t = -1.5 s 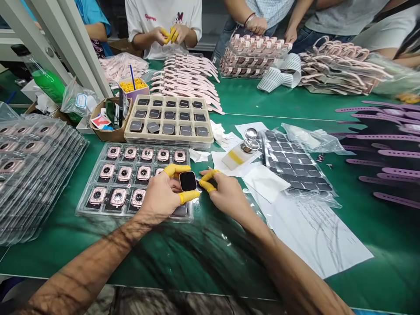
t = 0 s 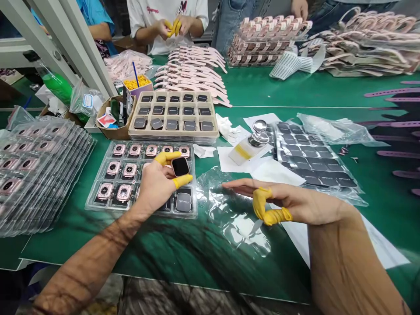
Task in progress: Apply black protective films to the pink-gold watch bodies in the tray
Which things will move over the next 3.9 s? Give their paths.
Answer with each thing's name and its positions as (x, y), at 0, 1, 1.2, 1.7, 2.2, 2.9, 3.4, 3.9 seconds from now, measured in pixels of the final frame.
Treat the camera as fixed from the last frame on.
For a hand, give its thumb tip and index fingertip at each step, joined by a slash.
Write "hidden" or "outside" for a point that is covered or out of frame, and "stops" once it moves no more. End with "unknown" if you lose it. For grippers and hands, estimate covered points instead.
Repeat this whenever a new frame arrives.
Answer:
pink-gold watch body: (180, 166) (201, 190) (201, 190) (200, 191) (194, 183) (184, 174) (184, 174) hidden
pink-gold watch body: (184, 151) (184, 151) (184, 151) (184, 151) (184, 151) (184, 151) (189, 148) (203, 188)
black protective film: hidden (202, 190) (202, 190) (201, 190) (194, 183) hidden hidden hidden
left hand: (193, 179)/(181, 159) (207, 203)/(204, 182) (208, 203)/(205, 183) (207, 203)/(205, 183) (203, 196)/(199, 174) (182, 168)/(179, 155) (195, 148)/(194, 144) (213, 185)/(204, 178)
right hand: (258, 215)/(257, 220) (200, 185)/(205, 184) (199, 186)/(208, 186) (200, 184)/(207, 184) (201, 204)/(193, 183) (210, 192)/(202, 178) (218, 178)/(212, 168) (244, 184)/(243, 191)

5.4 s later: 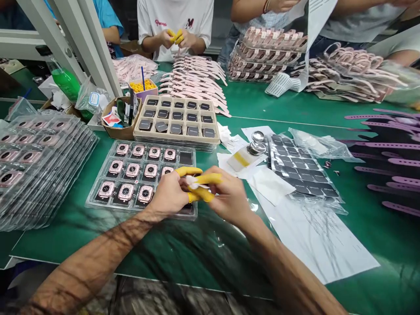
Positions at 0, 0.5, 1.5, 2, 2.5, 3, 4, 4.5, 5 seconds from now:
pink-gold watch body: (187, 182) (202, 184) (205, 185) (203, 178) (214, 204) (233, 247) (254, 220) (250, 215) (247, 215)
clear sheet of black films: (299, 168) (299, 168) (299, 168) (300, 161) (334, 165) (300, 185) (222, 229) (231, 236) (232, 225)
small white wipe: (192, 181) (219, 167) (225, 158) (214, 162) stops
left hand: (208, 199)/(201, 174) (210, 201)/(202, 176) (215, 206)/(201, 177) (214, 198)/(197, 166) unknown
right hand: (204, 181)/(203, 183) (214, 173)/(217, 178) (219, 166)/(222, 171) (335, 149)/(337, 161) (411, 155)/(415, 171) unknown

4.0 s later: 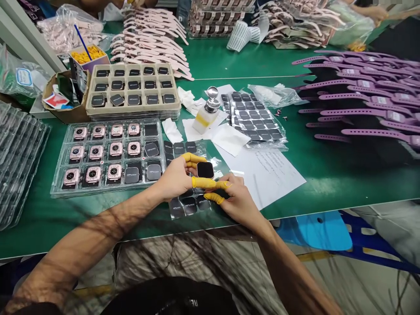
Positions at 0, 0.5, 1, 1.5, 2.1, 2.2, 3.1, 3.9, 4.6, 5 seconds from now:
pink-gold watch body: (205, 170) (202, 166) (201, 168) (175, 158) (180, 165) (180, 165) (181, 165) (148, 126) stops
pink-gold watch body: (134, 129) (134, 129) (134, 129) (134, 129) (134, 129) (134, 129) (134, 129) (132, 127) (130, 124) (168, 149)
black protective film: hidden hidden hidden (186, 155) (180, 162) (179, 162) (180, 163) hidden hidden hidden
left hand: (217, 188)/(205, 163) (214, 183)/(203, 160) (213, 184)/(202, 162) (181, 170)/(176, 150) (182, 174)/(179, 156) (182, 174)/(179, 156) (182, 175)/(180, 156) (153, 123)/(154, 124) (133, 126)/(136, 127) (184, 151)/(172, 145)
right hand: (208, 191)/(206, 191) (221, 191)/(208, 192) (236, 209)/(235, 218) (186, 149)/(188, 145) (178, 157)/(183, 155) (179, 157)/(183, 155) (178, 156)/(183, 155) (187, 142)/(185, 140) (173, 162)/(171, 152) (178, 166)/(169, 152)

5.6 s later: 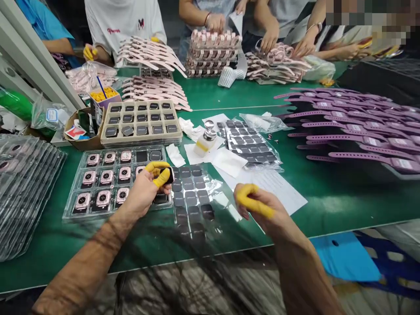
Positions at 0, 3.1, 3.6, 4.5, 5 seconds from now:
pink-gold watch body: (168, 176) hidden (213, 196) (210, 193) (209, 195)
clear sheet of black films: (195, 199) (195, 199) (197, 211) stops
small white wipe: (175, 155) (185, 178) (205, 170) stops
right hand: (233, 199)/(232, 207) (173, 177)/(171, 173) (204, 232)/(200, 217) (199, 238)/(194, 221) (200, 235)/(194, 228)

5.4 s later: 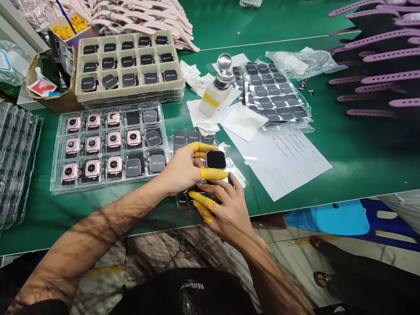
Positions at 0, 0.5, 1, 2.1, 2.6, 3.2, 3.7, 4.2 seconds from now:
pink-gold watch body: (215, 159) (215, 158) (227, 179) (214, 167) (208, 168) (207, 167) (208, 167) (130, 120)
clear sheet of black films: (197, 182) (197, 182) (203, 175) (198, 163) stops
black protective film: hidden hidden hidden (266, 196) (209, 167) (209, 167) (209, 167) hidden
left hand: (227, 176)/(218, 151) (226, 176)/(218, 152) (238, 198)/(228, 172) (222, 181)/(216, 157) (208, 179)/(210, 157) (208, 179)/(209, 156) (208, 179)/(210, 157) (154, 137)/(147, 118)
right hand: (200, 203)/(192, 197) (204, 205)/(199, 194) (213, 218)/(210, 198) (251, 183)/(252, 172) (209, 170)/(219, 162) (207, 167)/(217, 160) (207, 167)/(218, 161) (209, 106)/(213, 102)

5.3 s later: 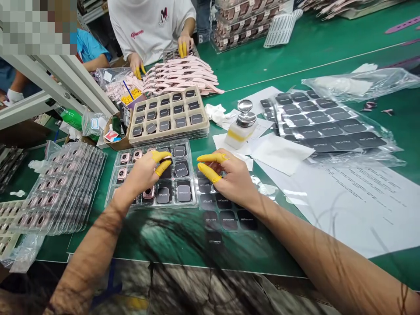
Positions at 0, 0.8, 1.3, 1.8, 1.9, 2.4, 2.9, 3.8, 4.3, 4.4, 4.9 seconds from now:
pink-gold watch body: (165, 163) (192, 184) (193, 185) (194, 188) (196, 192) (190, 183) (196, 188) (185, 175) (183, 171) (185, 172) (199, 185)
clear sheet of black films: (224, 199) (226, 203) (227, 200) (229, 198) (230, 198) (219, 194) (216, 200) (221, 211) (202, 197) stops
left hand: (170, 165)/(173, 159) (204, 201)/(197, 175) (207, 203)/(197, 176) (205, 203)/(198, 177) (206, 207)/(200, 181) (203, 194)/(193, 171) (203, 198)/(199, 179) (200, 187)/(188, 166) (200, 186)/(189, 164) (202, 185)/(190, 165) (210, 196)/(203, 174)
right hand: (200, 168)/(196, 163) (238, 240)/(236, 240) (219, 177)/(221, 167) unknown

